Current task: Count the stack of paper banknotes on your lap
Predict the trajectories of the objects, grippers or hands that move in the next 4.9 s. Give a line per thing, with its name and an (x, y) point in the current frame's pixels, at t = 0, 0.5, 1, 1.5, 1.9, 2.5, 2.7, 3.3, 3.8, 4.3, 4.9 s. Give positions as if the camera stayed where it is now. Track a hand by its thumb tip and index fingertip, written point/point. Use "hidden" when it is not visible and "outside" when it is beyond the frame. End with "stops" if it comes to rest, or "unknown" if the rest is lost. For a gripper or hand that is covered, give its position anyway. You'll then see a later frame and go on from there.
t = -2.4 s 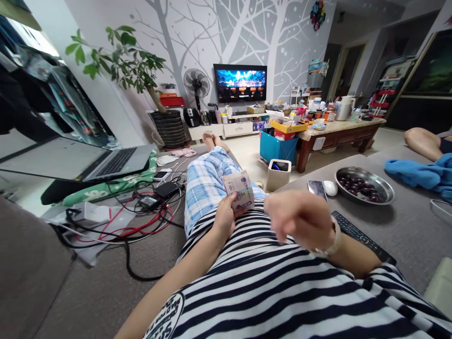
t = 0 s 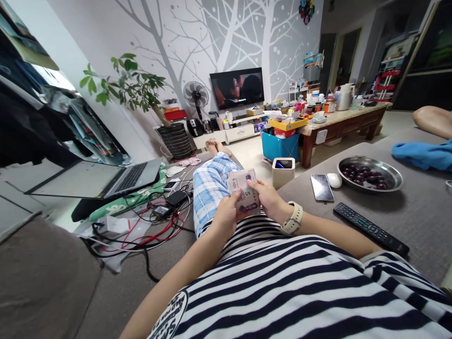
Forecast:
stack of purple banknotes: (244, 191) (231, 182) (237, 189) (246, 197) (246, 193) (242, 198) (242, 198) (240, 199) (244, 210) (244, 204) (249, 215)
left hand: (241, 189)/(246, 188) (224, 183)/(233, 175) (233, 192)/(240, 187) (243, 197)/(250, 195) (243, 194)/(250, 193) (240, 200)/(243, 199) (242, 201)/(244, 197) (237, 201)/(241, 193) (237, 196)/(244, 192) (239, 198)/(245, 199) (244, 201)/(246, 199)
right hand: (244, 181)/(242, 183) (236, 172)/(226, 168) (246, 172)/(235, 173) (249, 182)/(244, 184) (254, 184)/(252, 183) (251, 193)/(260, 201) (250, 194)/(259, 201) (250, 201)/(252, 205) (264, 193)/(254, 204) (239, 215)/(248, 182) (253, 196)/(261, 201)

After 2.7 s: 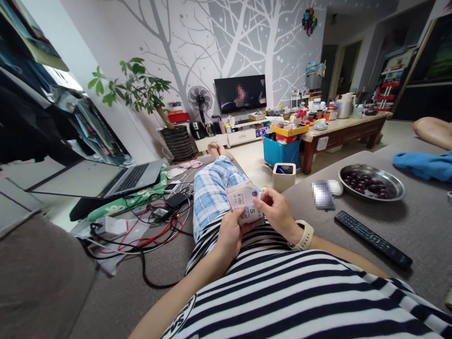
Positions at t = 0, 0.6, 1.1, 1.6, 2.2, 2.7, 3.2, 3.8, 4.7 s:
stack of purple banknotes: (244, 202) (242, 204) (247, 216) (246, 209) (251, 220) stops
right hand: (253, 199)/(262, 206) (253, 206)/(255, 210) (267, 199)/(256, 210) (241, 220)/(251, 187) (255, 201)/(264, 206) (256, 203)/(264, 211) (254, 207)/(256, 210) (257, 205)/(257, 215) (256, 202)/(264, 211)

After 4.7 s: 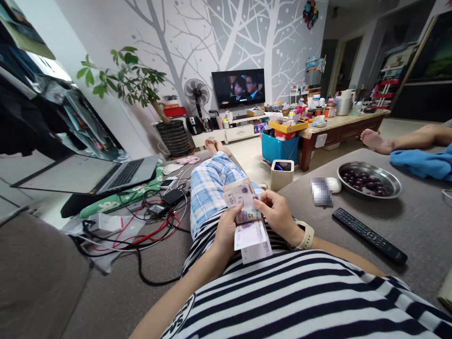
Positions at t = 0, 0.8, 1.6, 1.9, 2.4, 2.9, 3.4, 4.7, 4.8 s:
right hand: (254, 200)/(263, 209) (255, 203)/(256, 212) (254, 205)/(256, 212) (256, 203)/(258, 214) (255, 199)/(261, 207) (254, 202)/(260, 210) (252, 204)/(258, 210) (256, 203)/(256, 215) (257, 205)/(256, 220)

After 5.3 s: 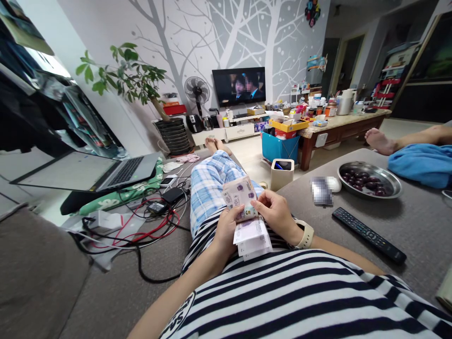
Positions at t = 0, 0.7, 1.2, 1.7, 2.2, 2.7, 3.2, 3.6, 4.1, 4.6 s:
left hand: (247, 203)/(245, 202) (239, 200)/(243, 195) (238, 197)/(244, 193) (242, 199)/(245, 197) (238, 197)/(240, 196) (244, 201)/(251, 199) (247, 196)/(252, 195) (247, 196)/(252, 197) (239, 198)/(247, 194) (240, 198)/(242, 199)
right hand: (251, 201)/(259, 208) (252, 202)/(259, 209) (252, 203)/(255, 212) (251, 207)/(255, 216) (260, 194)/(256, 198) (257, 191)/(255, 204) (259, 190)/(248, 197) (259, 191)/(255, 179) (245, 228)/(251, 180) (263, 212)/(247, 219)

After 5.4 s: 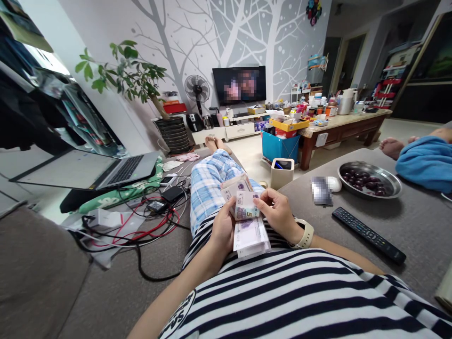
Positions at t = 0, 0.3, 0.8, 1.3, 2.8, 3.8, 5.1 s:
left hand: (238, 196)/(244, 190) (241, 203)/(235, 192) (242, 200)/(239, 192) (240, 197)/(243, 192) (241, 202)/(239, 194) (239, 197)/(243, 194) (243, 205)/(238, 198)
right hand: (254, 199)/(262, 208) (252, 207)/(257, 212) (255, 205)/(253, 214) (261, 202)/(255, 216) (251, 208)/(254, 212) (255, 199)/(258, 210) (251, 204)/(256, 210)

